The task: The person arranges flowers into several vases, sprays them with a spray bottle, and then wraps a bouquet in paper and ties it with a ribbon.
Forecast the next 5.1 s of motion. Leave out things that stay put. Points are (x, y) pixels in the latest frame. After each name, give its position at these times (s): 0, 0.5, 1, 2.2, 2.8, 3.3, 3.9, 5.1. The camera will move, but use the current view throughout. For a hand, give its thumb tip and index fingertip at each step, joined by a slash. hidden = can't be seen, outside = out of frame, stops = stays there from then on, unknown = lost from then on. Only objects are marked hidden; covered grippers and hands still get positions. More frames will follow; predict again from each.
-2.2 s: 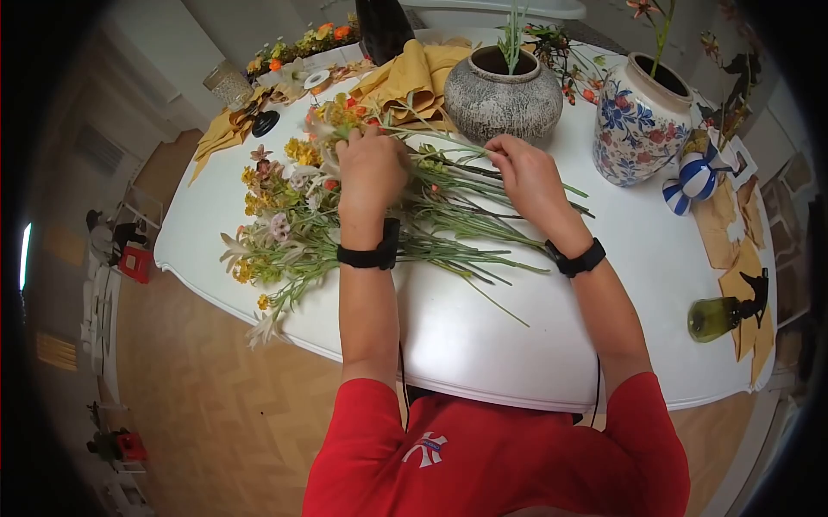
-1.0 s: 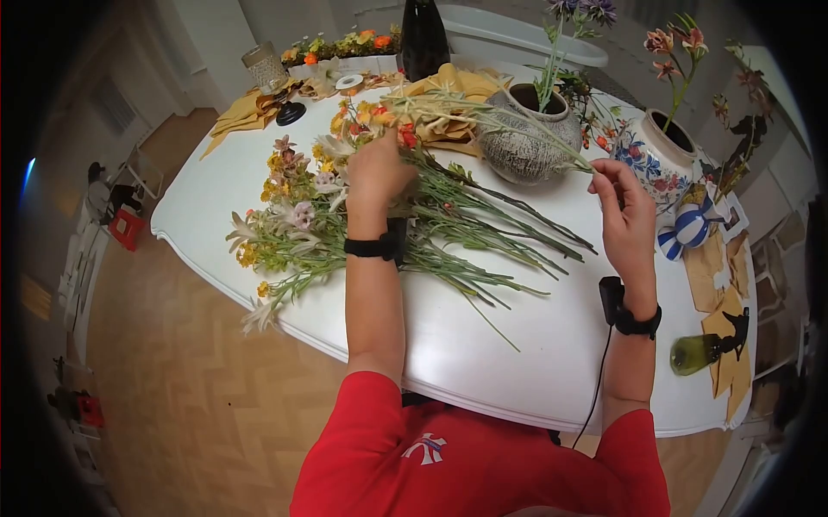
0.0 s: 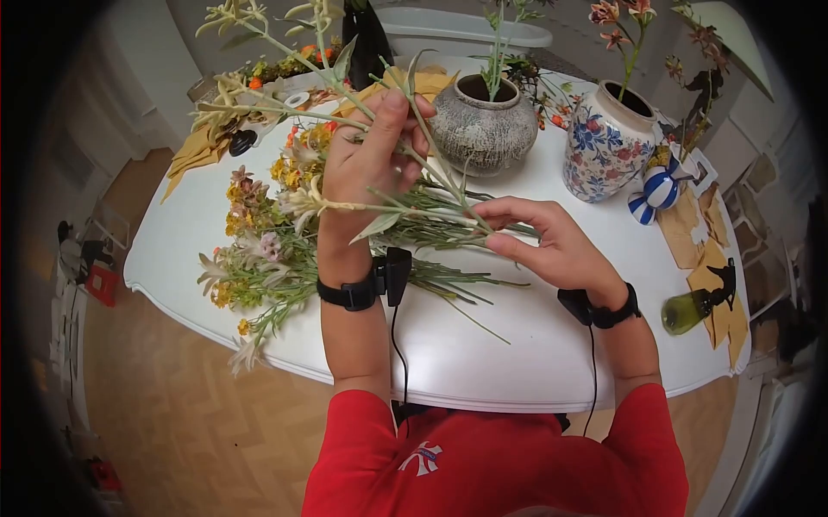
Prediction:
pale cream flower stem: (369, 116) (421, 117) (515, 28) (495, 54) (491, 69) (505, 48) stops
brown branch with red-orange blossoms: (437, 180) (437, 180) (437, 180) (437, 180) (437, 180) (437, 180) (461, 172) (445, 104)
left hand: (391, 89)/(428, 114) (423, 100)/(452, 116) (406, 105)/(401, 95) (398, 112)/(391, 103) (404, 121)/(394, 109) (419, 146)/(409, 130) (423, 158)/(412, 143) (365, 166)/(333, 157)
right hand: (489, 237)/(476, 217) (463, 221)/(443, 209) outside (483, 74)/(492, 68) (492, 73)/(500, 59) (468, 222)/(467, 213) (485, 190)/(484, 188) (624, 160)/(621, 153)

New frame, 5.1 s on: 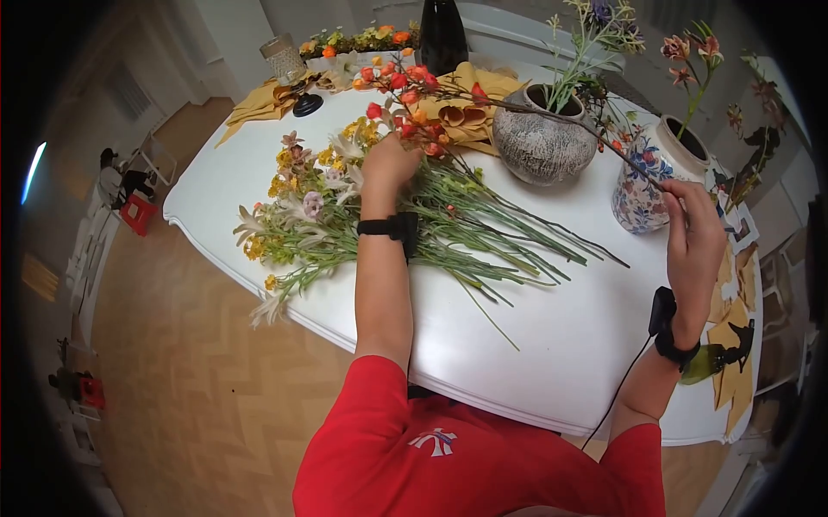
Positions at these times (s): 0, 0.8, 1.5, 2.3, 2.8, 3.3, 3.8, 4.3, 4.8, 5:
brown branch with red-orange blossoms: (511, 105) (498, 200) (509, 75) (545, 96) (737, 131) (727, 110) (721, 98) (708, 89) stops
left hand: (423, 151)/(393, 137) (425, 147)/(403, 132) (493, 124)/(505, 104) (557, 149)/(579, 139) (513, 115)/(531, 104) unknown
right hand: (670, 196)/(669, 188) (709, 310)/(704, 304) (639, 278)/(637, 268) (596, 244)/(574, 228) unknown

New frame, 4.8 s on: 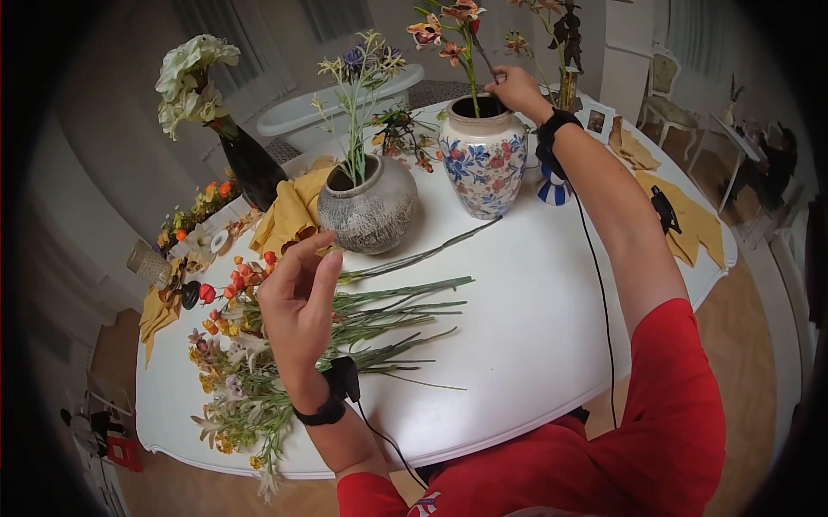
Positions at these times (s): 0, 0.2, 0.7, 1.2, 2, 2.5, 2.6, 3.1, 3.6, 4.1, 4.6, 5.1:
yellow flower stem: hidden hidden hidden hidden (331, 300) (316, 273) (311, 276) (330, 281) (337, 287) (335, 300) (320, 283) (308, 265)
left hand: (333, 254)/(328, 240) (331, 255)/(328, 240) (326, 256)/(319, 240) (282, 260)/(274, 244) (272, 265)/(263, 251) (297, 289)/(290, 281) (338, 308)/(330, 294) (337, 322)/(314, 303) (322, 325)/(323, 316) (323, 319)/(326, 319) (291, 293)/(296, 276) (306, 292)/(316, 263)
right hand: (485, 89)/(490, 75) (488, 91)/(495, 73) (498, 89)/(493, 73) (426, 187)/(415, 166) (392, 294)/(386, 285) (367, 260)/(366, 257) (363, 258)/(362, 254) (388, 255)/(388, 253) (409, 279)/(408, 277) (406, 316)/(399, 310) (414, 328)/(409, 327) (436, 266)/(415, 276)

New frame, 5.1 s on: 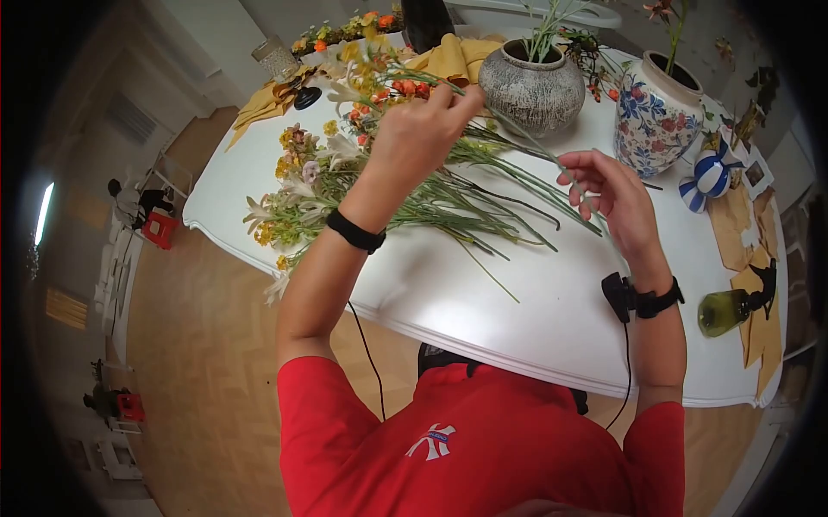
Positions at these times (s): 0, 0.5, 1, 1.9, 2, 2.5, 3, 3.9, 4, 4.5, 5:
yellow flower stem: (459, 93) (531, 101) (648, 85) hidden hidden hidden (766, 83) (757, 104) (756, 102) (735, 42) (735, 42)
left hand: (445, 114)/(472, 93) (517, 136)/(545, 123) (580, 130)/(614, 114) (517, 79)/(519, 56) (517, 80)/(519, 58) (512, 78)/(515, 61) (509, 79)/(513, 60) (501, 74)/(500, 58) (500, 73)/(498, 56) (497, 74)/(499, 58) (515, 84)/(516, 70)
right hand: (585, 160)/(560, 157) (558, 203)/(545, 187) (630, 179)/(616, 169) unknown

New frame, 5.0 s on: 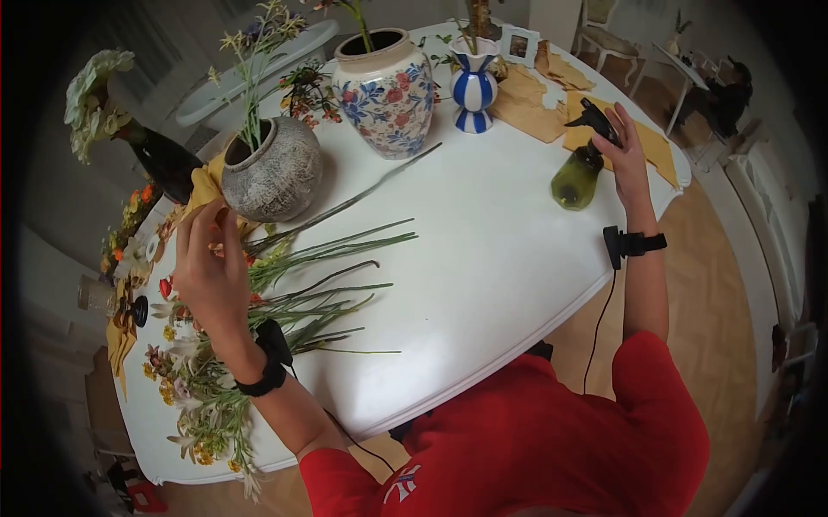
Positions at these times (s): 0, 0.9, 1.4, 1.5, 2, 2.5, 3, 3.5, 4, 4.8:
green spray bottle: (581, 169) (387, 143) (319, 80) (322, 84) (334, 168) (338, 215) (336, 152) (356, 4) (365, 29) (426, 125)
left hand: (226, 215)/(218, 202) (212, 232)/(201, 221) (203, 236)/(193, 224) (205, 235)/(196, 223) (207, 235)/(196, 224) (213, 232)/(202, 222) (216, 233)/(206, 221) (222, 234)/(212, 221) (226, 234)/(216, 219) (237, 233)/(225, 218)
right hand: (597, 136)/(615, 106) (340, 107)/(335, 84) (256, 56)/(268, 44) (259, 63)/(270, 50) (261, 153)/(265, 136) (266, 203)/(274, 188) (272, 127)/(273, 110) outside outside (376, 83)/(383, 76)

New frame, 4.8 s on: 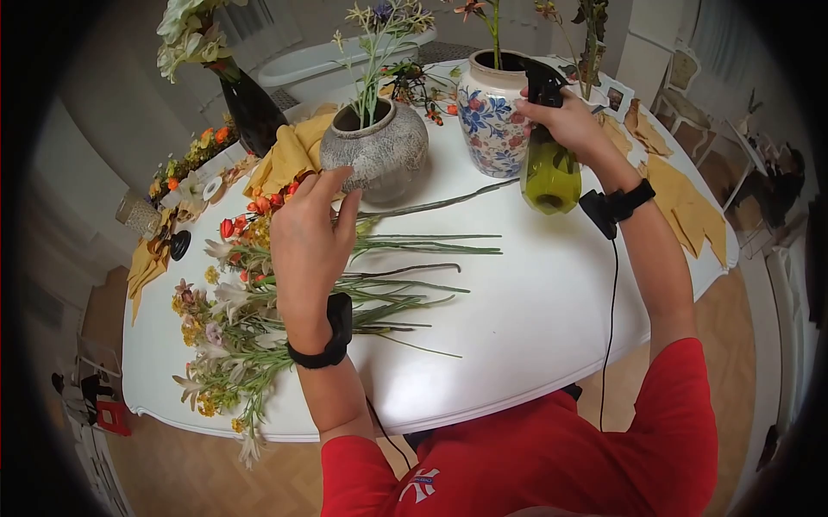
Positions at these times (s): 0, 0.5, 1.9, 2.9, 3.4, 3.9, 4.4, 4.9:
green spray bottle: (550, 155) (588, 135) (607, 183) (627, 203) stops
white flower stem with green leaves: (272, 377) (272, 377) (272, 377) (272, 377) (272, 377) (312, 337) (253, 334) (289, 268)
left hand: (356, 195)/(347, 176) (363, 197)/(354, 178) (365, 202)/(357, 177) (357, 209)/(349, 185) (334, 288)/(332, 268) (324, 338)/(325, 323) (303, 315)/(302, 303) (214, 275)/(218, 238)
right hand: (516, 102)/(518, 97) (568, 77)/(567, 64) (594, 135)/(599, 132) (633, 168)/(638, 155) (660, 176)/(690, 161) (447, 220)/(433, 199) (360, 289)/(366, 287) (352, 272)/(362, 294)

